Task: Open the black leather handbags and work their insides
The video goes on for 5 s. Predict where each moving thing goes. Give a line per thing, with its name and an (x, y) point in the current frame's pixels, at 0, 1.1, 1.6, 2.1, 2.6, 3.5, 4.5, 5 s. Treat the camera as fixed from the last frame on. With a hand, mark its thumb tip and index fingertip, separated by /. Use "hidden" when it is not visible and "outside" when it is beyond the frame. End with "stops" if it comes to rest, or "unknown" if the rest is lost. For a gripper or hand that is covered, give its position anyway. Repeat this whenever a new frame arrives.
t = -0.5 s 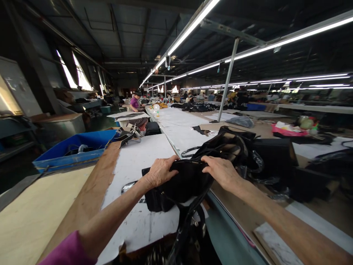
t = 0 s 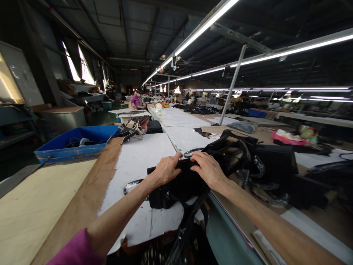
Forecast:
black leather handbag with straps: (179, 184) (182, 183) (182, 183) (184, 184) (185, 183) (186, 183) (184, 184) (180, 184)
left hand: (179, 170)/(182, 158) (182, 166)/(181, 161) (183, 165)/(183, 163) (189, 162)/(190, 161) (191, 163)/(190, 161) (194, 163)/(194, 164) (193, 161)/(193, 164) (161, 181)/(162, 175)
right hand: (193, 168)/(192, 164) (193, 162)/(195, 165) (192, 161)/(194, 163) (196, 165)/(198, 157) (206, 168)/(204, 163) (203, 166)/(201, 165) (198, 163)/(199, 166) (194, 165)/(194, 163)

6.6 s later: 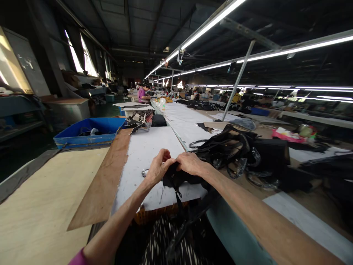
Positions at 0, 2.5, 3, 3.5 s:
black leather handbag with straps: (183, 179) (181, 162) (177, 170) (184, 170)
left hand: (173, 159)/(171, 157) (155, 151)/(159, 151) (151, 151)/(156, 149) (174, 150)/(176, 146)
right hand: (178, 169)/(179, 166) (213, 174)/(213, 165) (208, 165)/(210, 171) (208, 168)/(207, 171)

